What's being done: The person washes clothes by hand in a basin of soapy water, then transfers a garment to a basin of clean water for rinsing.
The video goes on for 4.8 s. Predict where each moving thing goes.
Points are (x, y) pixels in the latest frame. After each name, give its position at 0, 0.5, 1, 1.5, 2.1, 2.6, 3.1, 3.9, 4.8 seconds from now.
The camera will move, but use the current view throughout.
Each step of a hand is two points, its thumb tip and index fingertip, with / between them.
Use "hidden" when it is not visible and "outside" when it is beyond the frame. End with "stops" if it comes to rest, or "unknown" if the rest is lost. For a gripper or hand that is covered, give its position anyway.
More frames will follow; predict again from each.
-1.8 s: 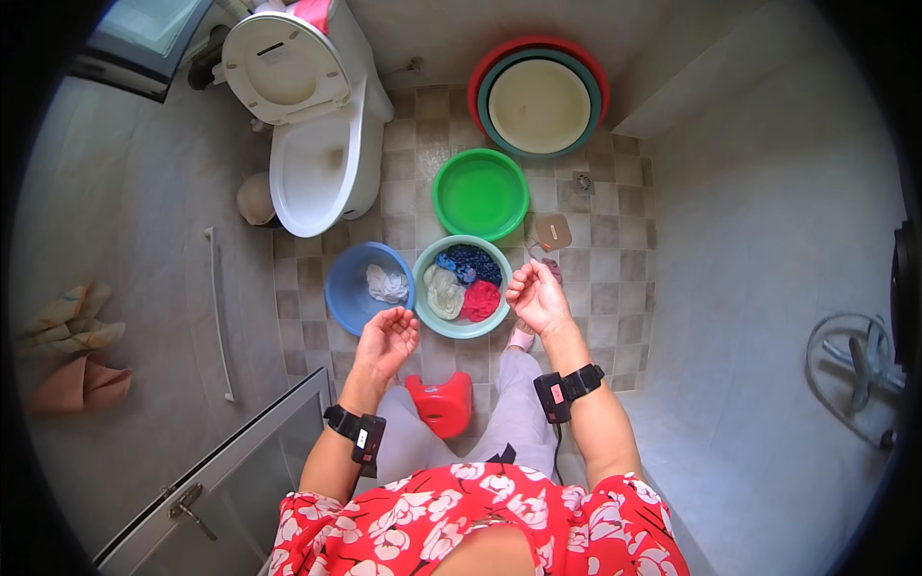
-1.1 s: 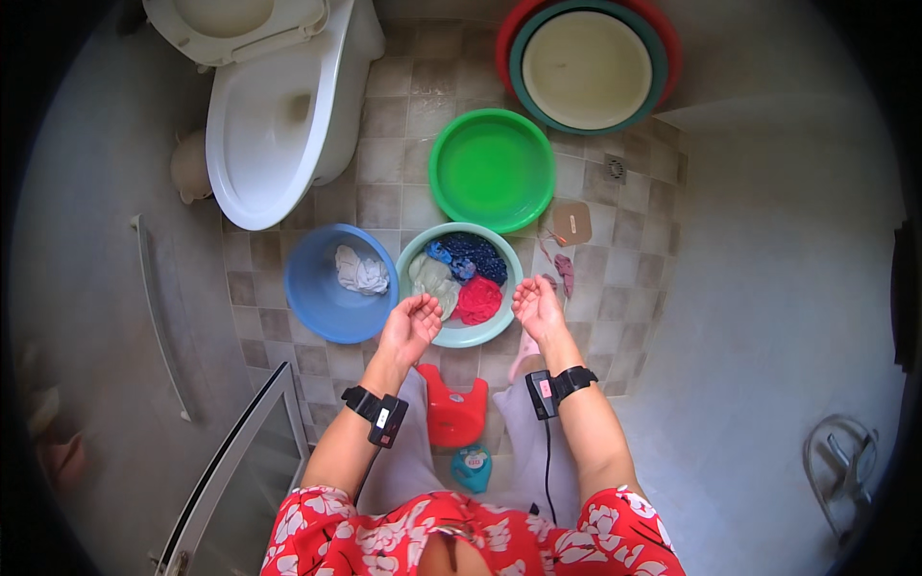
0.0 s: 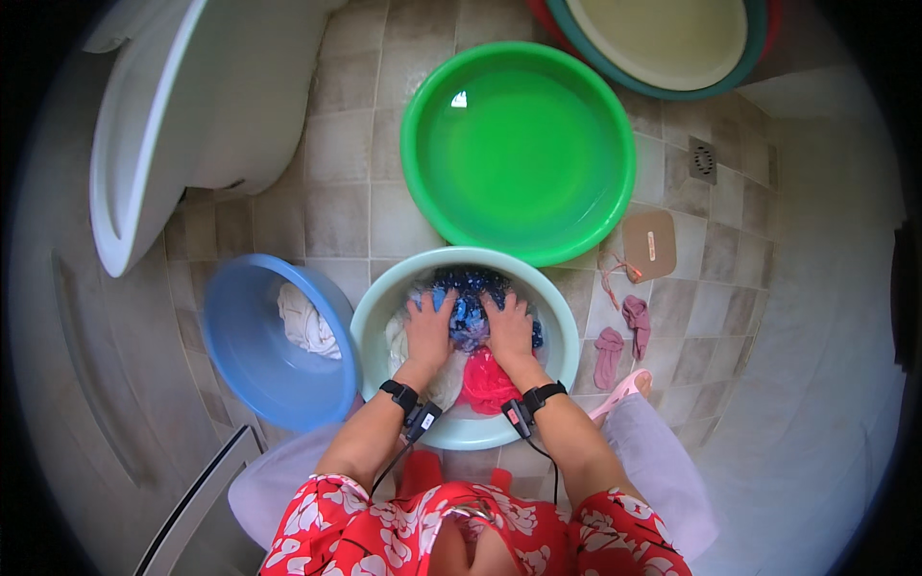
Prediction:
navy polka-dot garment: (483, 292) (478, 453) (456, 546) (490, 399) (501, 389) (488, 435) (491, 567) (489, 506) (470, 558)
bright blue patterned garment: (461, 317) (460, 412) (453, 443) (455, 457) stops
red garment: (488, 382) (486, 388) (498, 380) (509, 372) (509, 387) (507, 415) (505, 475) stops
cream garment: (419, 360) (406, 364) (422, 345) (435, 342) (443, 359) (438, 389) (424, 453) stops
left hand: (453, 340)/(452, 292) (449, 359)/(457, 320) (458, 388)/(464, 362) (482, 374)/(467, 314) (472, 365)/(470, 340) (465, 390)/(470, 373) (484, 375)/(480, 340) (413, 334)/(418, 325) (417, 348)/(425, 337)
right hand: (489, 336)/(486, 296) (488, 360)/(505, 312) (511, 345)/(524, 316) (492, 369)/(513, 314) (503, 354)/(521, 321) (489, 393)/(508, 356) (513, 391)/(515, 372) (566, 345)/(559, 337) (575, 383)/(577, 360)

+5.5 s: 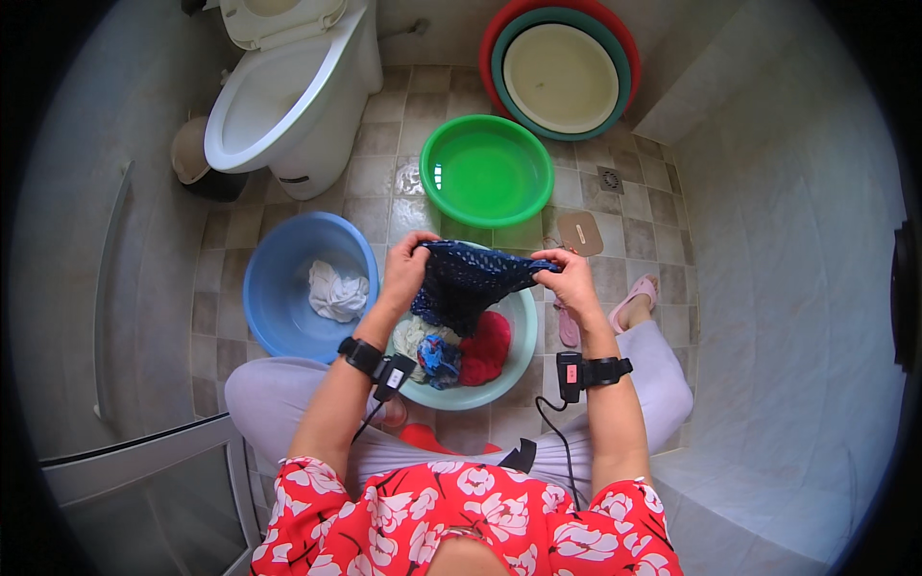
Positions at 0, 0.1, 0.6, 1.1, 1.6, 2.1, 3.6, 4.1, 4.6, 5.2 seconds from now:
left hand: (429, 252)/(439, 243) (423, 247)/(433, 237) (393, 235)/(400, 244) (393, 241)/(392, 233) (392, 251)/(397, 245) (387, 250)/(389, 244) (393, 235)/(399, 231) (392, 241)/(392, 215) (431, 278)/(433, 270) (456, 295)/(455, 233)
right hand: (536, 278)/(533, 259) (547, 272)/(542, 257) (569, 250)/(561, 240) (582, 272)/(577, 260) (566, 266)/(565, 260) (573, 278)/(567, 270) (594, 234)/(587, 233) (593, 233)/(581, 229) (523, 254)/(518, 253) (461, 281)/(451, 263)

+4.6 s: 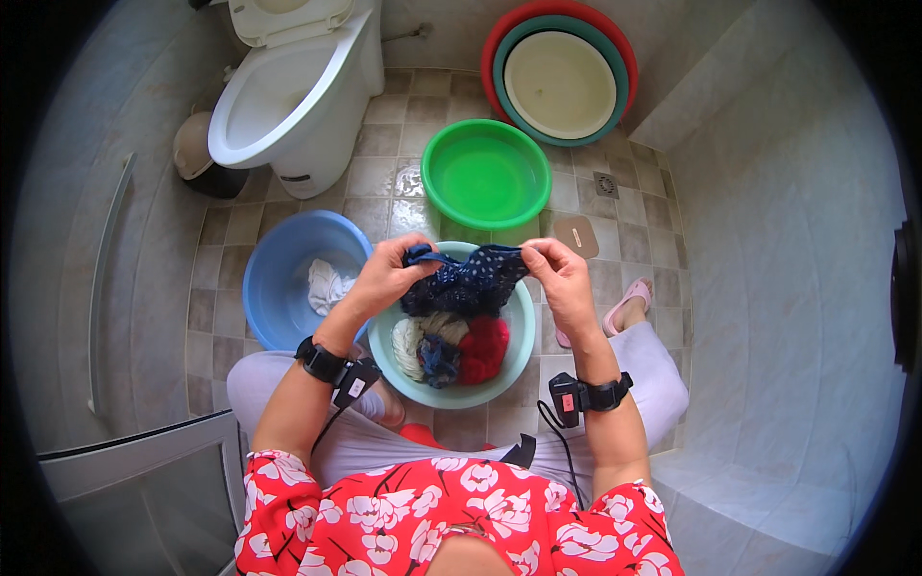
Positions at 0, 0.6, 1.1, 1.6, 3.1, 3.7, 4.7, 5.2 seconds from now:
navy polka-dot garment: (465, 279) (460, 289) (473, 236) (457, 284) (463, 293) (443, 303) (461, 289) (424, 293)
left hand: (433, 275)/(436, 267) (458, 292)/(457, 232) (457, 294)/(453, 273) (455, 344)/(433, 326) (445, 290)/(446, 291) (442, 301)/(443, 302) (446, 284)/(467, 281) (432, 303)/(449, 307)
right hand: (525, 252)/(519, 251) (463, 278)/(454, 260) (490, 246)/(490, 219) (481, 290)/(482, 279) (497, 295)/(492, 294) (475, 322)/(483, 314) (482, 295)/(477, 283) (423, 314)/(437, 308)

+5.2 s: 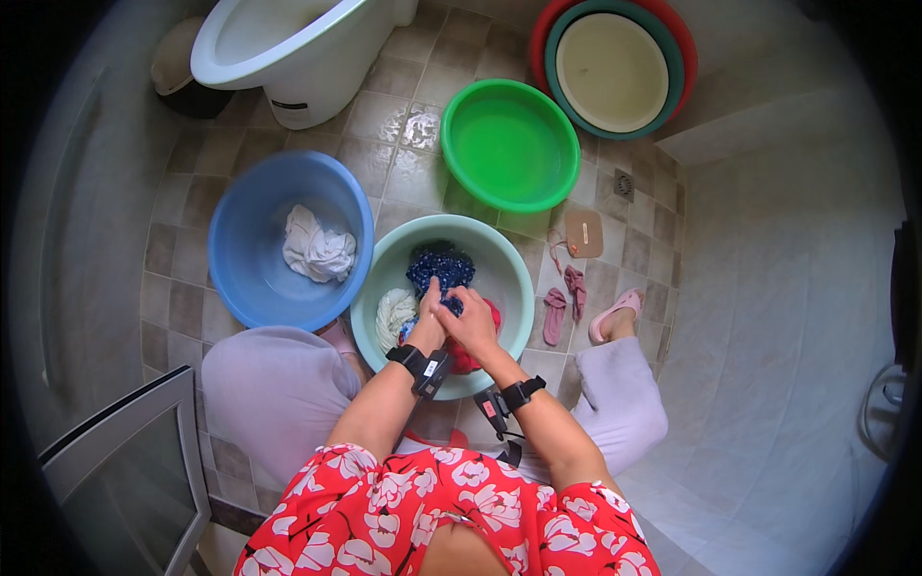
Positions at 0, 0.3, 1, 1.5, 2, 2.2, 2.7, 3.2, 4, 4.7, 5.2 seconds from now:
navy polka-dot garment: (441, 272) (438, 272) (433, 272) (434, 272) (429, 275) (425, 280) (430, 281) (433, 275) (430, 270) (432, 280) (422, 282)
left hand: (443, 278)/(459, 286) (442, 275)/(461, 278) (431, 278)/(454, 283) (421, 279)/(442, 283) (419, 277)/(422, 280) (416, 285)/(416, 285) (420, 278)/(438, 285) (427, 279)/(443, 283) (432, 284)/(447, 288) (426, 279)/(433, 281) (408, 290)/(405, 289)
right hand: (446, 305)/(459, 297) (465, 273)/(469, 273) (428, 299)/(437, 295) (424, 295)/(437, 291) (465, 291)/(474, 279) (450, 306)/(459, 290) (445, 314)/(445, 309) (441, 283)/(449, 279) (433, 285)/(443, 288) (461, 275)/(469, 287) (447, 305)/(452, 289)

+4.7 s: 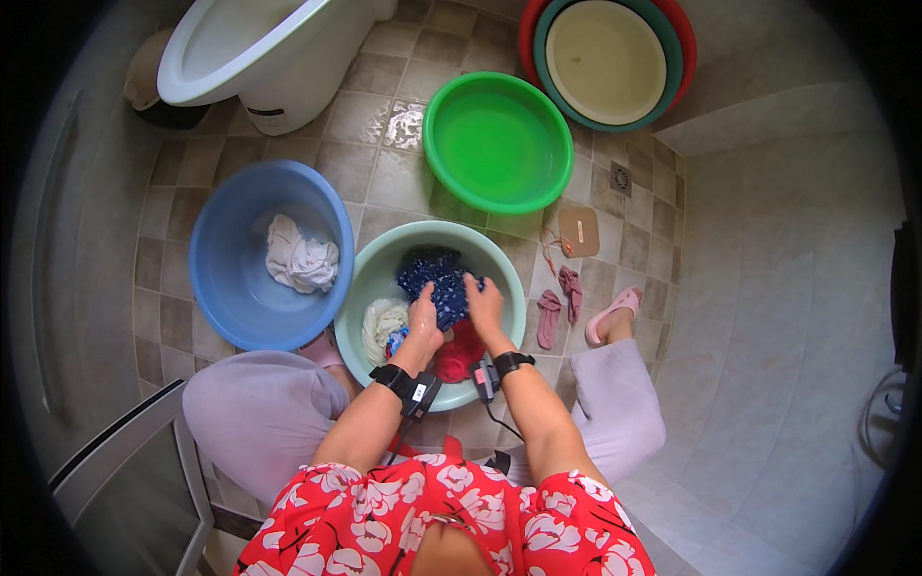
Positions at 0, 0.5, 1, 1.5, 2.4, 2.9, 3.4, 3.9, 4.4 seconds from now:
left hand: (432, 283)/(440, 285) (414, 295)/(412, 293) (424, 285)/(441, 291) (424, 286)/(445, 289) (437, 291)/(448, 293) (422, 281)/(427, 284) (414, 295)/(412, 290) (424, 293)/(437, 296) (414, 291)/(440, 297)
right hand: (467, 278)/(476, 289) (454, 307)/(459, 290) (445, 327)/(444, 319) (440, 292)/(447, 286) (444, 289)/(448, 293) (474, 279)/(479, 287) (451, 310)/(458, 295) (429, 331)/(430, 324) (423, 301)/(427, 291)

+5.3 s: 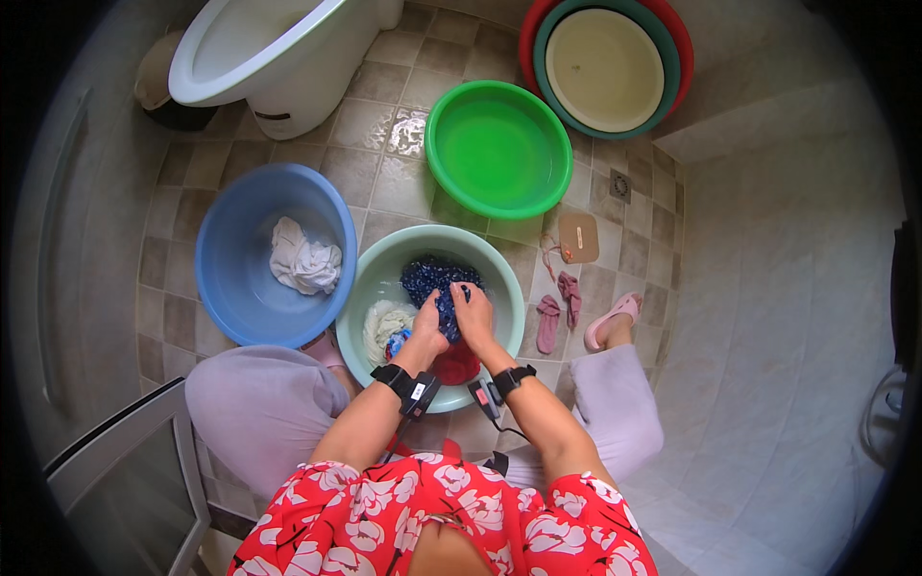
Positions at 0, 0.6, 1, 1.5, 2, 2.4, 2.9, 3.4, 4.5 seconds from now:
left hand: (438, 288)/(454, 289) (418, 292)/(416, 292) (420, 296)/(423, 295) (422, 296)/(436, 301) (421, 292)/(438, 293) (420, 290)/(438, 297) (462, 319)/(453, 297) (424, 289)/(446, 295) (403, 276)/(404, 280)
right hand: (452, 288)/(458, 291) (461, 301)/(473, 285) (454, 307)/(463, 295) (412, 308)/(423, 303) (420, 298)/(430, 294) (416, 313)/(425, 305) (460, 299)/(463, 294) (436, 331)/(438, 318) (462, 282)/(472, 276)

